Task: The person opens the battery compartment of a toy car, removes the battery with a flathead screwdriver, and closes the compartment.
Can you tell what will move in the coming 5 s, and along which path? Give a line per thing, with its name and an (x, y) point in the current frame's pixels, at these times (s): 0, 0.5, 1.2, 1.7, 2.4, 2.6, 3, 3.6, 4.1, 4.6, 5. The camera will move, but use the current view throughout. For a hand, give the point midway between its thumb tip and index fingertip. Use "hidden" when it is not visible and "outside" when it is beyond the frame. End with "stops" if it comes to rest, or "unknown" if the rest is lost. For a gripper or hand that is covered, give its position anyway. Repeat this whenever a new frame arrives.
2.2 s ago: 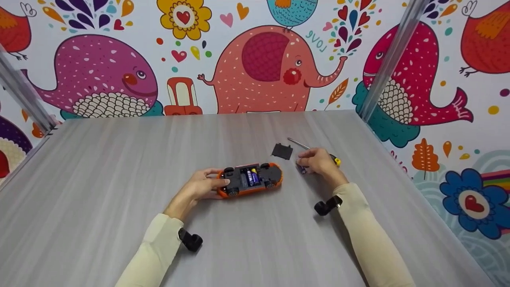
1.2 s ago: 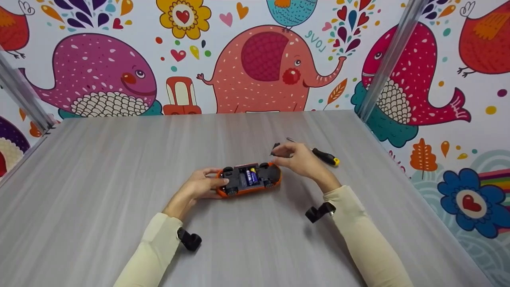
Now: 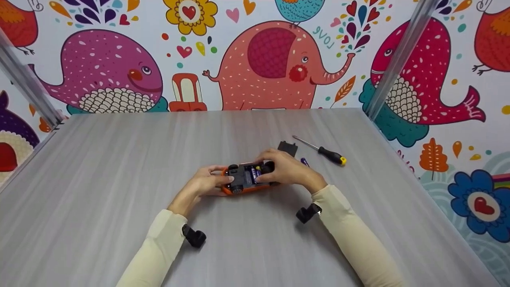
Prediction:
purple battery: (254, 175) (255, 174) (255, 173) (255, 172) (255, 172) (255, 174) (255, 177) (253, 176) (255, 164) (270, 160) (273, 155)
right hand: (254, 176) (254, 179) (252, 179) (251, 178) (251, 177) (251, 180) (251, 185) (248, 181) (253, 163) (265, 153) (267, 149)

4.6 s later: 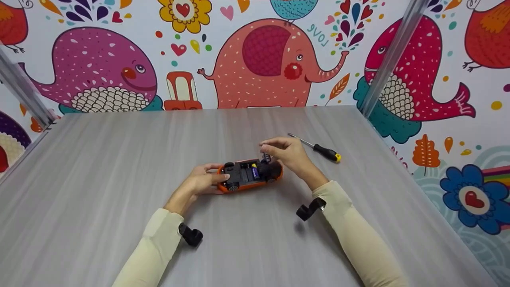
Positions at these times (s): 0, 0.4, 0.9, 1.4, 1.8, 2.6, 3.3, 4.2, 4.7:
purple battery: (266, 157) (269, 153) (286, 149) (302, 145) (310, 150) (306, 160) (306, 161) hidden hidden
right hand: (260, 150) (263, 146) (280, 142) (297, 141) (304, 146) (303, 158) (302, 155) (274, 155) (263, 168)

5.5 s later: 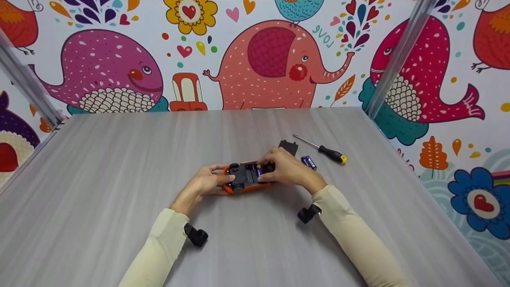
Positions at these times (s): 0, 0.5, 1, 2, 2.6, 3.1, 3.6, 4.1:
purple battery with yellow tip: (260, 171) (260, 171) (260, 172) (259, 171) (262, 178) (255, 180) (260, 157) (266, 151)
right hand: (258, 176) (258, 177) (258, 178) (259, 174) (260, 186) (257, 181) (261, 156) (262, 149)

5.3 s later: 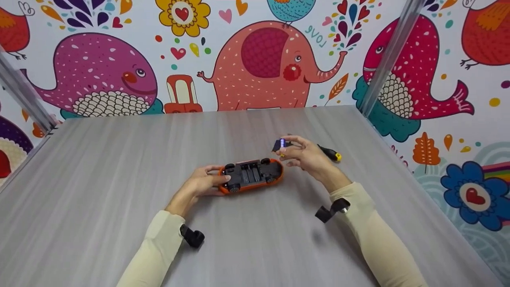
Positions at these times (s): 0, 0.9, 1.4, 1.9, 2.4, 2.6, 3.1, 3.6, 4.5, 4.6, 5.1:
purple battery with yellow tip: (282, 147) (307, 145) (311, 147) (313, 151) (311, 155) (311, 156) (310, 158) stops
right hand: (281, 146) (304, 144) (309, 147) (310, 151) (308, 156) (308, 156) (308, 159) (307, 159) (307, 156) (306, 154) (297, 152)

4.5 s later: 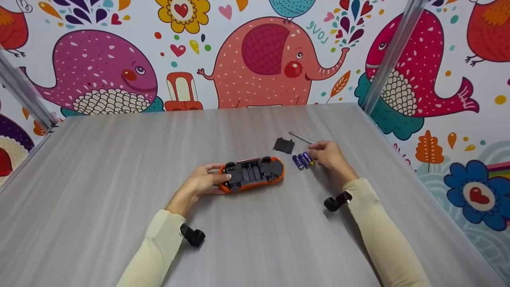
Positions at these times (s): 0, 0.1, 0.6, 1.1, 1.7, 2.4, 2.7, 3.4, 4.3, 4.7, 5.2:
orange toy car: (251, 174) (251, 174) (251, 174) (251, 174) (248, 169) (249, 159) (249, 156) (253, 155) (257, 157) (254, 161) (253, 165)
left hand: (228, 175) (228, 175) (227, 175) (226, 175) (223, 172) (224, 166) (224, 165) (230, 166) (241, 175) stops
right hand: (308, 154) (308, 152) (298, 150) (293, 153) (283, 156) (276, 152) (273, 155) (272, 152) (275, 146) (272, 148) (268, 150)

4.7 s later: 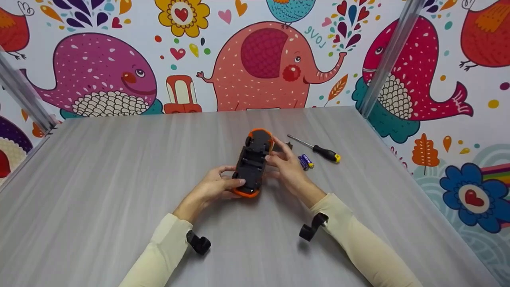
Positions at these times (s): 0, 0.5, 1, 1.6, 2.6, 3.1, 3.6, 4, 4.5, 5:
black battery cover: (289, 145) (289, 145) (289, 145) (289, 145) (289, 145) (289, 145) (280, 149) (280, 149) (279, 148) (275, 143)
right hand: (270, 150) (266, 153) (264, 154) (261, 156) (272, 145) (283, 143) (286, 146) (286, 150) (286, 151) (283, 142)

